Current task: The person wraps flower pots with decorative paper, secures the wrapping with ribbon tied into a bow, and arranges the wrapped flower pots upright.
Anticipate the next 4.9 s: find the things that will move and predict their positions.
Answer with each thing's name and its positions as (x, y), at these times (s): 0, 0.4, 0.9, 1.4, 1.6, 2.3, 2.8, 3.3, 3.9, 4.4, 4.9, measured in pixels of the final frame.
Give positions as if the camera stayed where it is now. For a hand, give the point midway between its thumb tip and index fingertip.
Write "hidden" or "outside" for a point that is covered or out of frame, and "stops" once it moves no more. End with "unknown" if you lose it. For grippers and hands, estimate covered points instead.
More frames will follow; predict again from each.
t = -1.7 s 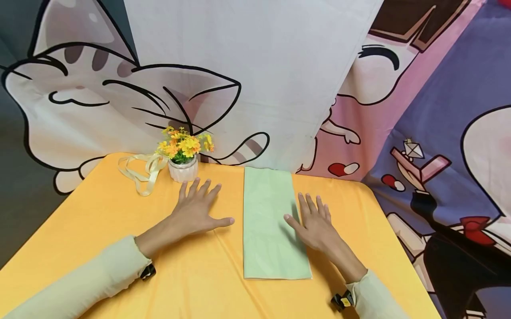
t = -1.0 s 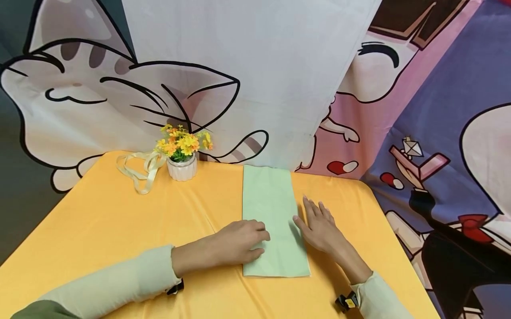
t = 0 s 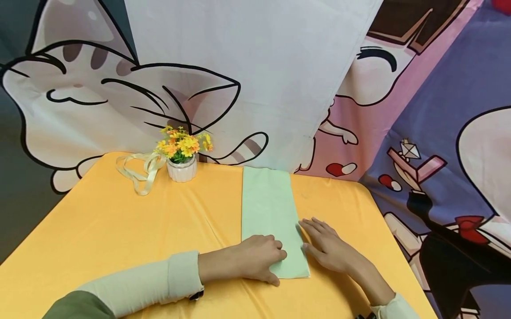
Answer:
green and cream wrapping paper: (272, 219) (271, 217) (271, 217) (271, 216) (272, 217) (270, 214) (272, 217) (271, 217) (271, 218) (267, 220) (259, 221)
left hand: (278, 277) (279, 272) (272, 263) (259, 259) (260, 261) (276, 250) (264, 249) (262, 246) (254, 242) (228, 236) (208, 237)
right hand: (301, 234) (303, 239) (307, 245) (300, 242) (298, 241) (286, 236) (286, 236) (284, 232) stops

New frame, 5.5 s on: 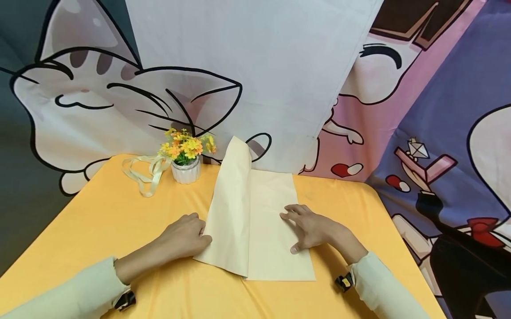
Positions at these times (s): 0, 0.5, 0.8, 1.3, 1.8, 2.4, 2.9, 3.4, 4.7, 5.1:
left hand: (198, 242) (186, 249) (184, 253) (184, 256) (183, 250) (214, 215) stops
right hand: (286, 234) (296, 234) (297, 235) (296, 235) (294, 234) (293, 234) (292, 233) (293, 238) (295, 260) (296, 261)

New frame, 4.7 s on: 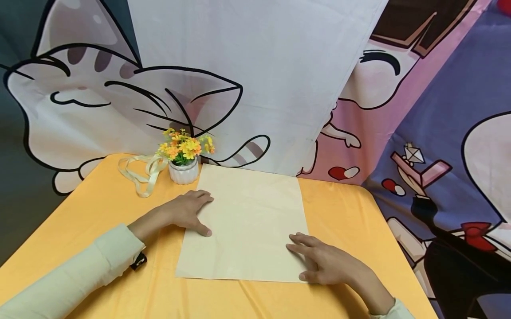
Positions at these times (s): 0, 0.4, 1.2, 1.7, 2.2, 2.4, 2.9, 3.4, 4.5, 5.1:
white pot of yellow flowers: (184, 164) (184, 164) (184, 164) (185, 162) (185, 162) (185, 161) (184, 164) (197, 169) (236, 179) (254, 184)
left hand: (211, 216) (210, 216) (205, 199) (177, 173) (183, 165) (182, 166) (182, 166) (194, 172) (229, 185) (248, 191)

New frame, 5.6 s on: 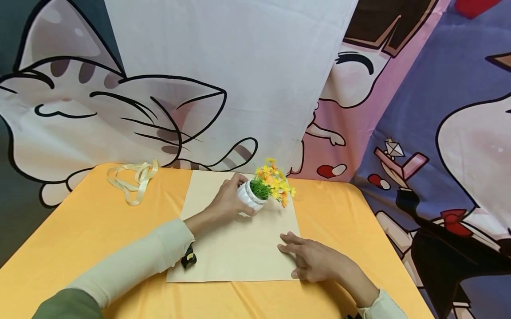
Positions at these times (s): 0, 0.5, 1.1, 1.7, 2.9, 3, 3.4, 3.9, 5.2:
white pot of yellow flowers: (259, 191) (272, 199) (284, 205) stops
left hand: (251, 198) (264, 204) (274, 206) (279, 209) (279, 209) (278, 209) (275, 201) (229, 208) (191, 203)

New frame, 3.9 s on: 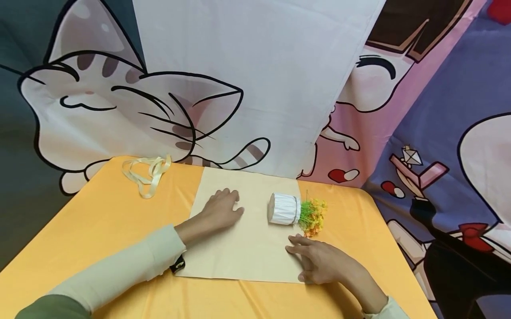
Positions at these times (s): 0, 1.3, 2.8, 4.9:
green and cream wrapping paper: (246, 226) (245, 223) hidden (263, 228)
white pot of yellow flowers: (295, 211) (295, 211) (283, 209) (286, 211)
left hand: (239, 207) (203, 199) unknown
right hand: (292, 267) (291, 259) (282, 208) (282, 207)

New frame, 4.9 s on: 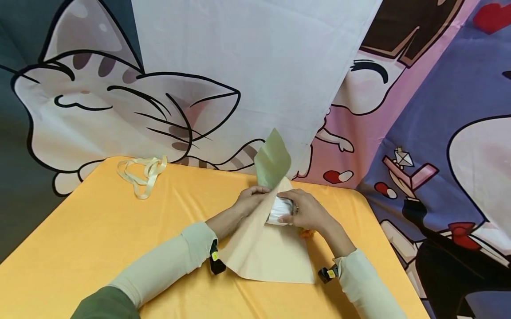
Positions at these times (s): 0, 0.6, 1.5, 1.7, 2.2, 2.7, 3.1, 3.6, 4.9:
green and cream wrapping paper: (260, 228) (276, 211) (275, 209) (285, 214) (291, 218) (291, 219) (287, 228) (286, 231) (284, 234)
white pot of yellow flowers: (283, 211) (291, 215) (305, 214) (305, 214) hidden hidden hidden hidden hidden
left hand: (270, 194) (272, 196) (271, 198) (272, 198) (272, 198) (274, 198) (275, 196) (274, 191) (276, 212)
right hand: (278, 208) (282, 206) (296, 196) (312, 200) (325, 208) (317, 193) (276, 203) (276, 208) (280, 212)

